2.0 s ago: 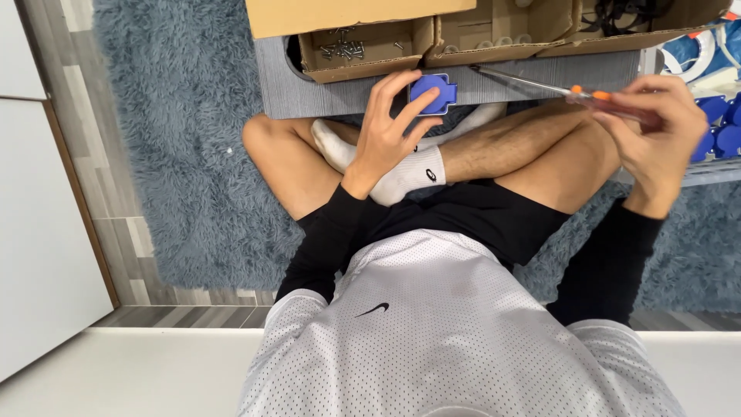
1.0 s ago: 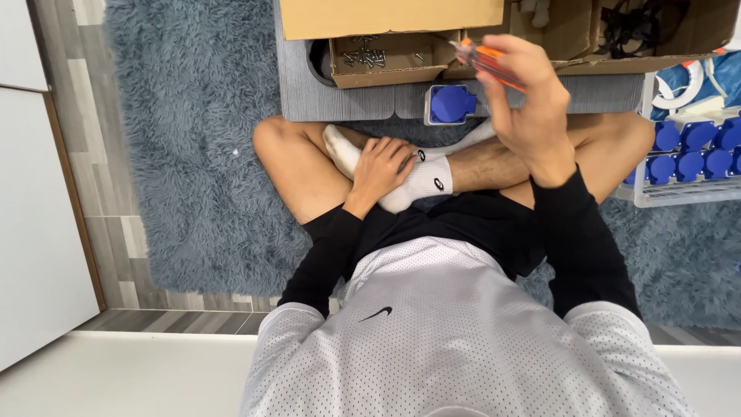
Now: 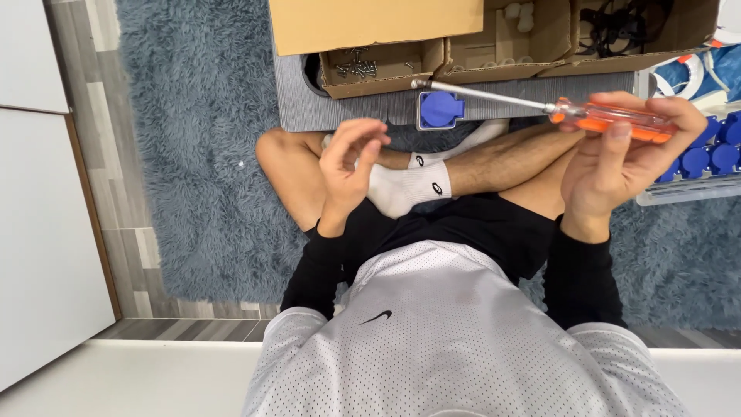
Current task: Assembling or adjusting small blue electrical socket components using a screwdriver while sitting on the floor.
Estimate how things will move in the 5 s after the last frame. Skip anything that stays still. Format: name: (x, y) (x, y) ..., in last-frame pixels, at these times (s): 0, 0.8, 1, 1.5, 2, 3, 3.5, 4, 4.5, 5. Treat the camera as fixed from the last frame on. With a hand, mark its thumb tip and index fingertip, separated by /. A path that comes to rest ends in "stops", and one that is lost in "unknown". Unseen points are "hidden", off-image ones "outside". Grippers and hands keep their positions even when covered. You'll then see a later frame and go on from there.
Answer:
orange-handled screwdriver: (563, 112) (545, 140) (547, 139) (556, 131) (548, 107) (508, 95) stops
small metal screw: (417, 83) (407, 136) (410, 136) (426, 142) hidden hidden hidden hidden hidden hidden
left hand: (380, 145)/(381, 126) (406, 143)/(404, 127) (406, 144)/(405, 133) (418, 152)/(421, 142) (454, 157)/(449, 128) (451, 133)/(447, 107) stops
right hand: (619, 120)/(656, 107) (606, 142)/(637, 123) (608, 141)/(641, 123) (605, 123)/(670, 86) (589, 90)/(688, 42) (498, 97)/(527, 55) (519, 113)/(540, 45) (495, 100)/(530, 60) (519, 112)/(552, 53) (507, 107)/(533, 65)

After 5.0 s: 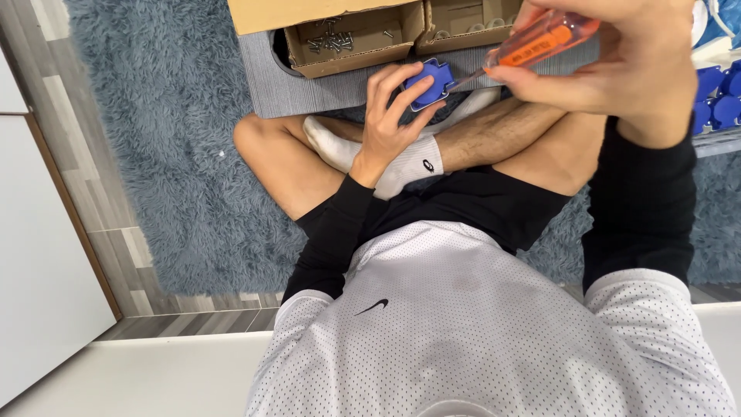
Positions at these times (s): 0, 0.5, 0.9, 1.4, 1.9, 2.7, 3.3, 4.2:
orange-handled screwdriver: (496, 63) (496, 67) (491, 69) (492, 74) (488, 73) (492, 80) stops
right hand: (495, 74)/(521, 24) (518, 79)/(529, 6) (497, 81)/(527, 3) (461, 89)/(525, 14) (492, 84)/(519, 19) (514, 90)/(525, 24) (453, 78)/(520, 29) (465, 55)/(514, 26)

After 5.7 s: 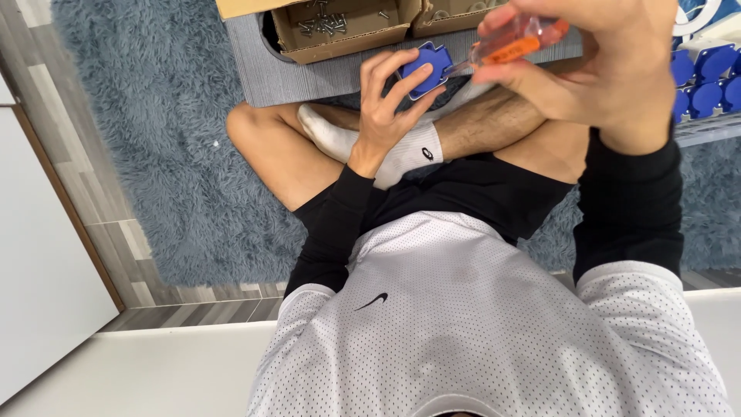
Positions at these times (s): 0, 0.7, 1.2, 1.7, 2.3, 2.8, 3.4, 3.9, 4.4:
orange-handled screwdriver: (482, 56) (532, 49) (496, 9) outside outside outside (504, 75) (508, 98) (529, 101)
blue electrical socket with flip lid: (425, 70) (420, 69) (426, 74) (423, 70) (417, 61) (416, 53) stops
small metal screw: hidden hidden hidden hidden hidden hidden (346, 82) (369, 108) (397, 123)
left hand: (440, 87)/(431, 68) (436, 88)/(427, 68) (433, 104)/(434, 64) (447, 98)/(426, 60) (440, 91)/(407, 64) (424, 97)/(391, 79) (365, 108)/(346, 76) (371, 117)/(368, 101) (396, 132)/(397, 118)
right hand: (474, 75)/(505, 6) (596, 19)/outside (578, 3)/outside (445, 11)/outside (428, 2)/outside (434, 4)/outside (569, 77)/(611, 52) (566, 96)/(600, 77) (580, 102)/(631, 68)

